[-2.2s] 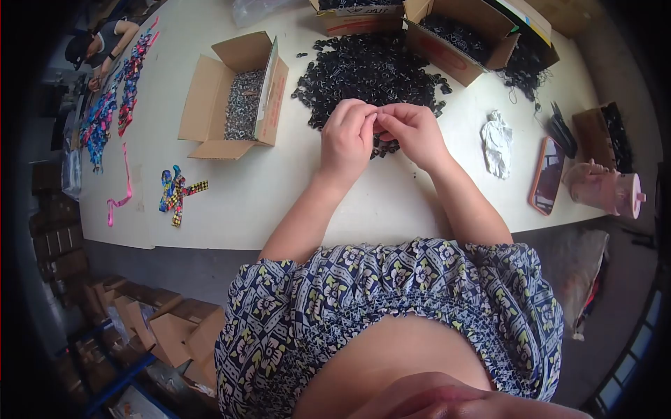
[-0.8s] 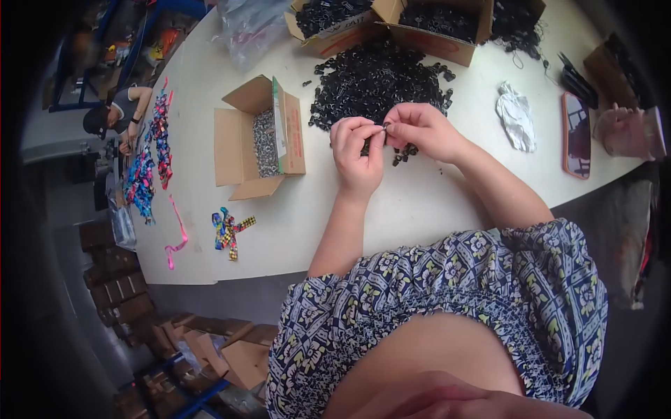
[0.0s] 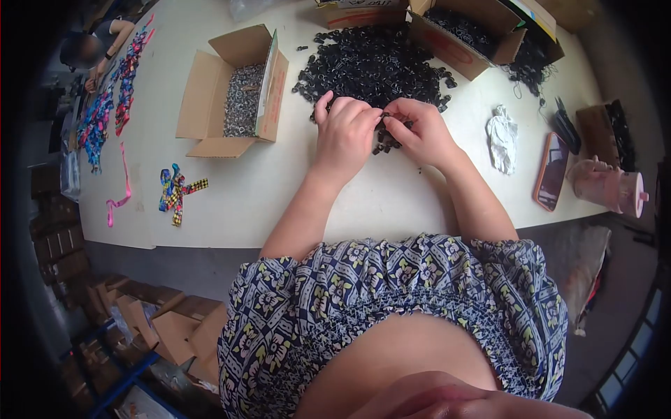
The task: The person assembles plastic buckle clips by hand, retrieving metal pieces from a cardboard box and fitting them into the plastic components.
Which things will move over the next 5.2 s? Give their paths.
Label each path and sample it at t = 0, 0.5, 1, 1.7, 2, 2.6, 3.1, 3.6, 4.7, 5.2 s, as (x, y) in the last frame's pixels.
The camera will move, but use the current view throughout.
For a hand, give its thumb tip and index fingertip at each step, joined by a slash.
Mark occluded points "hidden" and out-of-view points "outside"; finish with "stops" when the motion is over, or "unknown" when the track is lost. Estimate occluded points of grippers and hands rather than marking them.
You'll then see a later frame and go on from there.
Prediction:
left hand: (374, 118)/(377, 114) (367, 115)/(371, 113) (371, 113)/(374, 105) (374, 114)/(373, 109) (374, 116)/(372, 110) (375, 116)/(376, 105) (375, 114)/(372, 106) (373, 114)/(371, 105) (298, 103)/(290, 93) (286, 118)/(281, 109)
right hand: (388, 121)/(388, 118) (381, 126)/(383, 119) (383, 117)/(381, 108) (385, 117)/(386, 112) (384, 118)/(384, 113) (387, 115)/(386, 108) (387, 114)/(387, 108) (385, 114)/(390, 108) (385, 112)/(386, 108) (453, 62)/(455, 53)

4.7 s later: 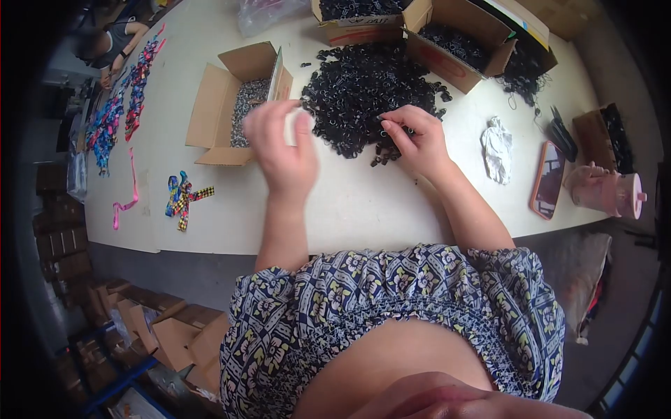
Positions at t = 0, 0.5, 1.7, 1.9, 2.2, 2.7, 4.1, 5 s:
left hand: (302, 114)/(295, 104) (291, 128)/(287, 119) (368, 134)/(369, 131) (365, 129)/(363, 123) (366, 131)/(363, 121) (367, 132)/(358, 115) (370, 134)/(371, 128) (362, 129)/(366, 125)
right hand: (385, 123)/(386, 120) (448, 73)/(449, 65) (381, 130)/(379, 118) (373, 138)/(371, 128) (374, 135)/(372, 126) (377, 131)/(375, 126) (378, 128)/(377, 132) (373, 136)/(375, 135)

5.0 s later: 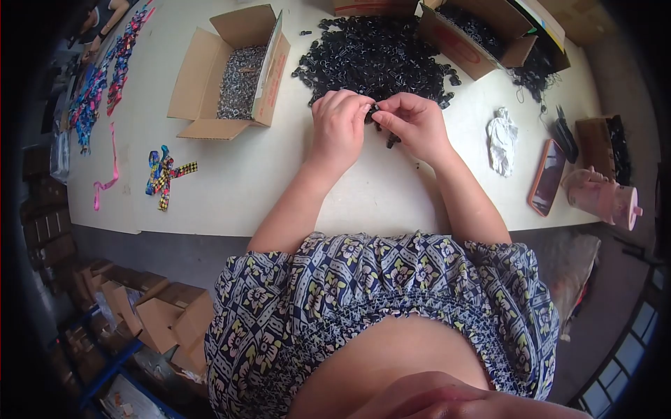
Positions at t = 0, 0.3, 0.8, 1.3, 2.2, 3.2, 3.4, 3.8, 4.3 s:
left hand: (364, 106)/(368, 102) (372, 110)/(373, 98) (375, 109)/(370, 106) (379, 110)/(372, 95) (373, 108)/(369, 102) (373, 111)/(372, 100) (372, 111)/(371, 103) (365, 105)/(366, 107) (238, 86)/(233, 75)
right hand: (375, 115)/(377, 113) (379, 112)/(380, 103) (384, 109)/(387, 104) (386, 107)/(388, 102) (385, 108)/(388, 104) stops

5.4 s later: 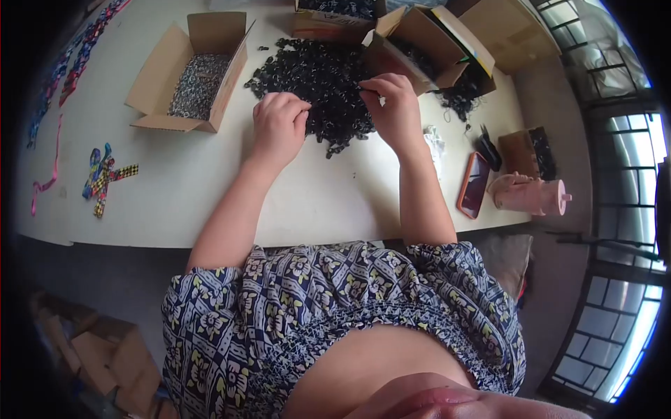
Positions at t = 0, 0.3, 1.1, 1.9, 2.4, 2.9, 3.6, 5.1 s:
left hand: (304, 113)/(307, 108) (306, 114)/(307, 109) (318, 125)/(321, 118) (311, 122)/(312, 115) (320, 120)/(319, 107) (319, 118)/(323, 109) (316, 117)/(316, 112) (322, 123)/(325, 115)
right hand: (366, 95)/(365, 85) (343, 112)/(347, 103) (343, 117)/(352, 111) (331, 118)/(335, 107) (331, 120)/(334, 109) (330, 122)/(330, 113) (328, 120)/(326, 117) (332, 120)/(333, 123)

